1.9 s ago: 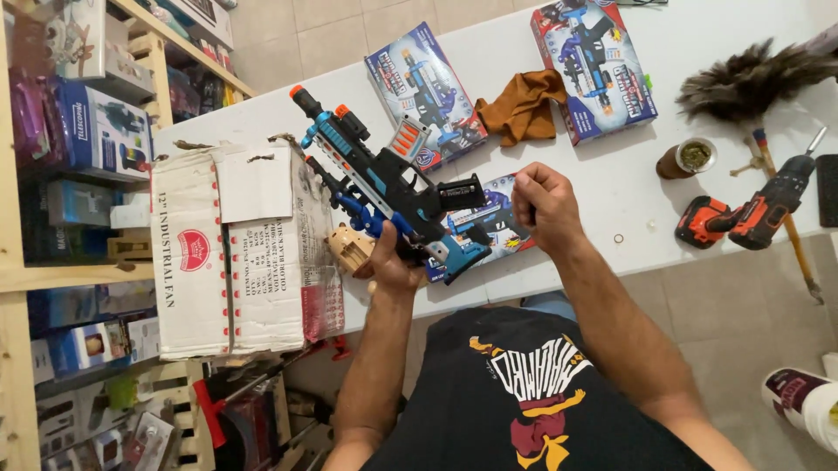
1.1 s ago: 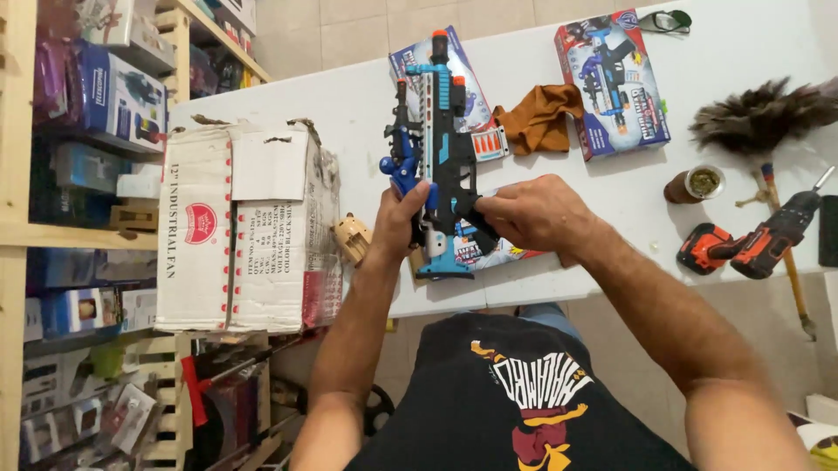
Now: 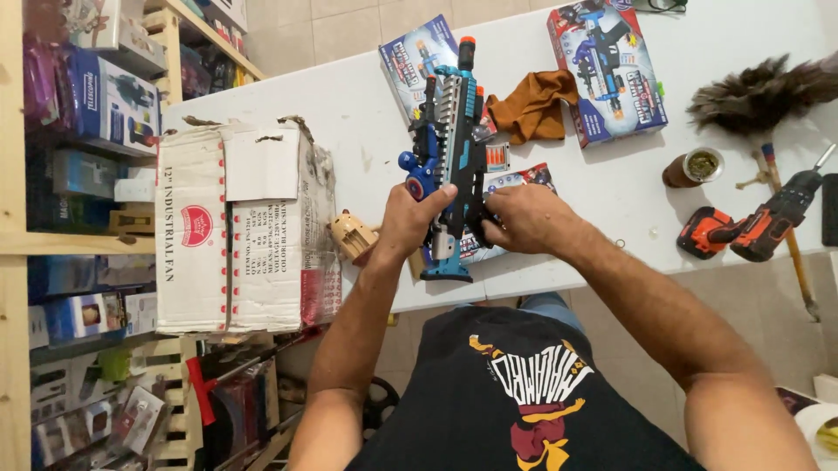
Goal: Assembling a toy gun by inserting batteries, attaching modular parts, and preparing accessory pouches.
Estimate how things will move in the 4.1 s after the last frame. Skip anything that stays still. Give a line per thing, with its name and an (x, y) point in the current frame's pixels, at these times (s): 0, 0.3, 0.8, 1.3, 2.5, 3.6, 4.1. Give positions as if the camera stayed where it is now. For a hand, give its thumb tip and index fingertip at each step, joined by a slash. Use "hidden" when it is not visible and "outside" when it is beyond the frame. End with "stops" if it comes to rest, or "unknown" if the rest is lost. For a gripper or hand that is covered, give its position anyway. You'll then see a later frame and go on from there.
black and blue toy gun: (452, 164) (447, 167) (447, 180) (450, 184) (447, 189) (441, 183) (520, 172)
left hand: (462, 187)/(431, 209) (461, 186)/(434, 210) (464, 198)/(446, 220) (458, 199)/(440, 221) (458, 205)/(443, 226) (451, 207)/(432, 223) (499, 232)/(481, 193)
right hand: (479, 224)/(499, 218) (481, 224)/(497, 219) (485, 227)/(498, 225) (483, 236)/(494, 234) (478, 236)/(495, 238) (492, 214)/(494, 224) (506, 178)/(483, 194)

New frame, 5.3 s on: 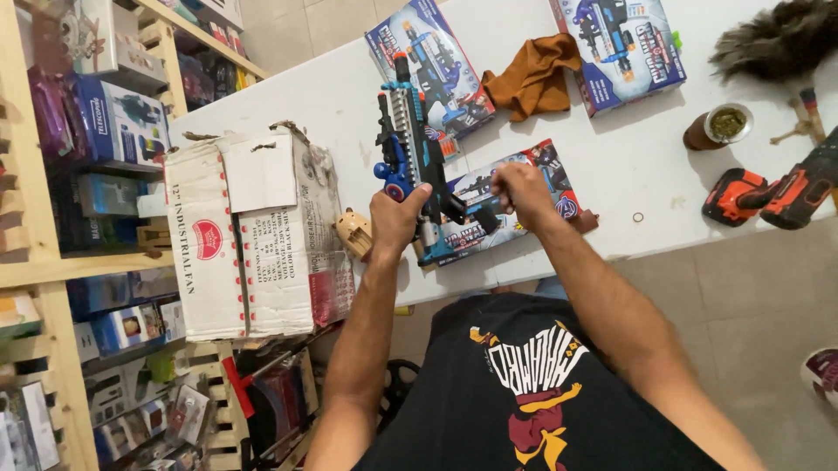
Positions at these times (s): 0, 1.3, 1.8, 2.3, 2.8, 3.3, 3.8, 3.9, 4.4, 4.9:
black and blue toy gun: (412, 157) (460, 161) (457, 113) (467, 121) (475, 137) (475, 149) (467, 178) (450, 185) (429, 214) (416, 209)
black AA battery: hidden (604, 179) (686, 138) stops
left hand: (428, 193)/(413, 207) (482, 207)/(461, 221) (480, 153)/(462, 173) (491, 153)/(469, 175) (486, 154)/(473, 178) (480, 160)/(468, 178) (477, 183)/(457, 196) (464, 198)/(450, 212) (441, 232)/(433, 234) (431, 228)/(422, 224)
right hand: (499, 166)/(493, 181) (601, 150)/(609, 137) (514, 156)/(497, 147) (500, 175)/(511, 174) (506, 185)/(516, 183) (556, 176)/(529, 155) (536, 231)/(537, 216) (559, 212)/(566, 202) (568, 189)/(569, 176) (496, 224)/(494, 201)

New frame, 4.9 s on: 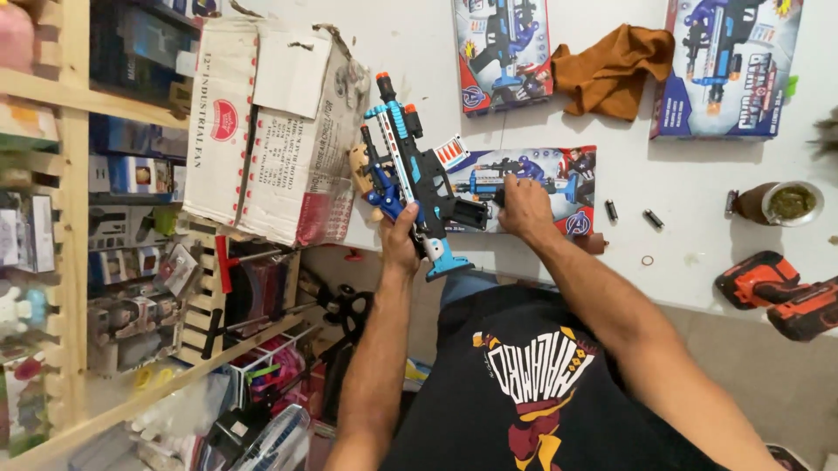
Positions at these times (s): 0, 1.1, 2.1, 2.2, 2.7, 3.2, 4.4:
black and blue toy gun: (411, 174) (451, 165) (479, 158) (497, 160) (651, 179) (758, 131) (486, 75)
open toy gun box: (513, 187) (513, 187) (513, 187) (513, 187) (511, 191) (507, 157) (489, 183)
black battery cover: (500, 198) (523, 210) hidden hidden hidden hidden hidden
left hand: (418, 198)/(412, 190) (459, 188)/(451, 199) (490, 207)/(484, 192) (518, 225)/(510, 210) (450, 219)/(426, 208) (440, 182)/(436, 164) (496, 179)/(481, 157)
right hand: (503, 212)/(510, 189) (518, 226)/(519, 207) (520, 217)/(511, 172) (534, 218)/(528, 170) (629, 221)/(650, 194) (698, 213)/(794, 158) (552, 118)/(552, 123)

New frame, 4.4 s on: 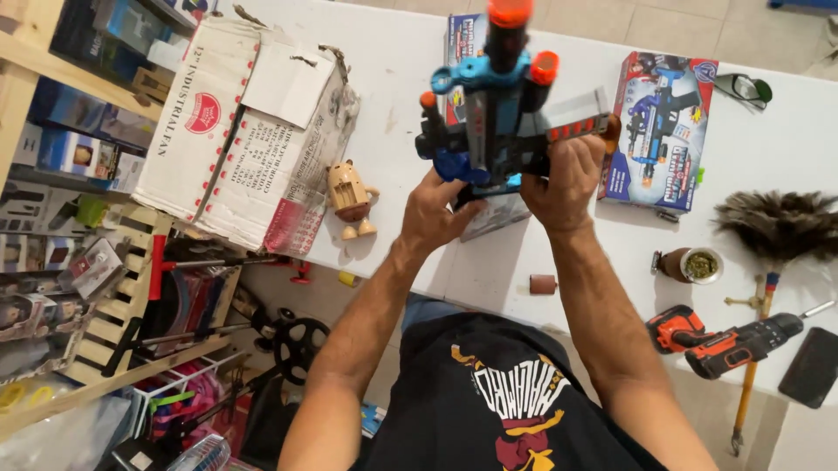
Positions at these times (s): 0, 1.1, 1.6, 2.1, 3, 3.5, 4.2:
black and blue toy gun: (498, 111) (506, 134) (555, 127) (636, 102) (515, 187) (505, 168) (500, 167)
open toy gun box: (491, 203) (534, 196) (562, 226) (493, 198) (525, 210) stops
black battery cover: hidden (583, 272) (583, 272) (583, 272) (583, 272) (602, 241) (579, 231)
left hand: (493, 201)/(481, 181) (486, 199)/(480, 187) (497, 211)/(493, 176) (425, 169)/(424, 151) (510, 247)/(501, 213) (531, 239)/(502, 229) (526, 228)/(517, 221)
right hand: (548, 156)/(547, 161) (647, 132)/(691, 89) (565, 163)/(582, 139) (673, 110)/(677, 132) (623, 229)/(627, 227) (608, 243)/(617, 238) (575, 240)/(591, 226)

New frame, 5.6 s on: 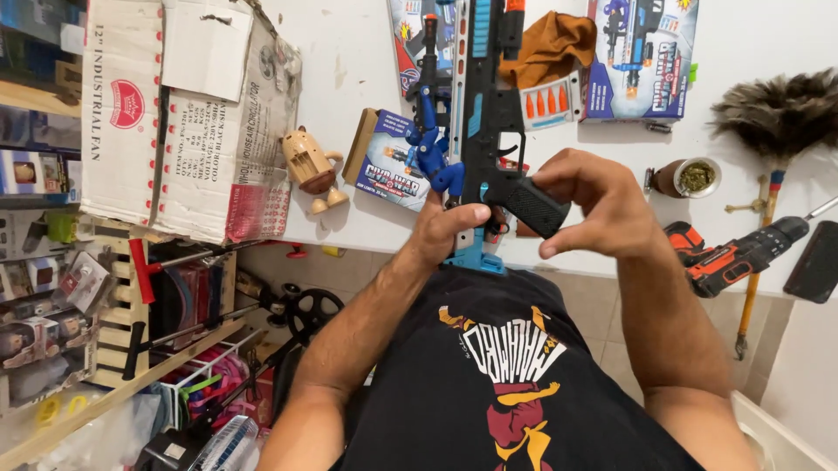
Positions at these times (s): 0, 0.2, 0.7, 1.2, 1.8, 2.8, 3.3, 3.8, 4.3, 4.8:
black and blue toy gun: (474, 131) (463, 123) (453, 120) (451, 124) (449, 128) (557, 141) (638, 184) (597, 204) (608, 204) (597, 200)
open toy gun box: (412, 167) (412, 167) (412, 167) (412, 167) (412, 167) (412, 167) (439, 169) (449, 172) (450, 160) (478, 139)
black battery cover: (540, 209) (527, 197) (530, 181) (536, 192) (537, 201) hidden hidden hidden hidden hidden
left hand: (495, 206)/(487, 180) (484, 206)/(479, 186) (480, 190)/(487, 181) (485, 202)/(479, 186) (494, 210)/(458, 209) (554, 239)/(537, 214) (394, 185)/(386, 172) (386, 181)/(371, 167) (384, 165)/(378, 158) (446, 181)/(444, 192)
right hand: (530, 255)/(532, 181) (531, 239)/(536, 178) (519, 216)/(553, 157) (528, 231)/(560, 173) (532, 242)/(563, 179) (550, 240)/(582, 181) (643, 261)/(658, 215) (606, 257)/(617, 222) (615, 252)/(627, 219) (612, 247)/(620, 224)

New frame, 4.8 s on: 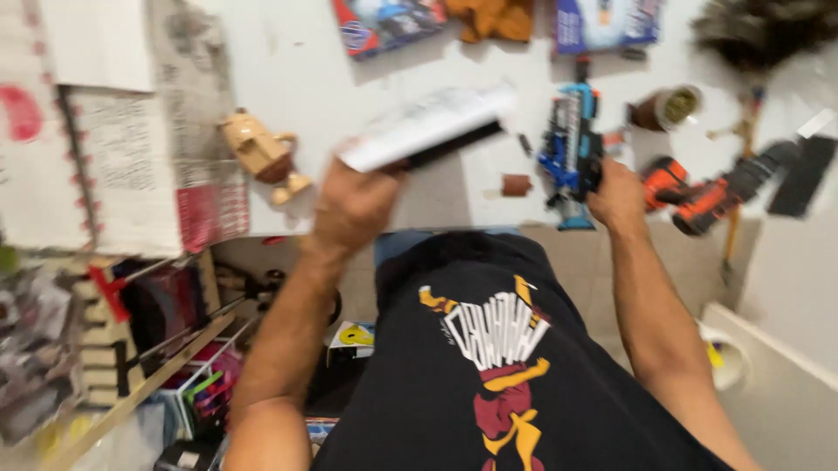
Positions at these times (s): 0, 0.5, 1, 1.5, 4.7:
black and blue toy gun: (574, 147) (556, 104) stops
open toy gun box: (429, 128) (415, 144) (399, 135) (398, 129) (480, 77)
left hand: (405, 168)/(405, 179) (401, 206)/(403, 211) (363, 198)/(361, 191) (326, 183)/(346, 165) (339, 77)/(286, 62)
right hand: (593, 194)/(599, 169) (505, 130)/(511, 91) (506, 149)/(498, 123) (490, 137)/(492, 113) (614, 31)/outside

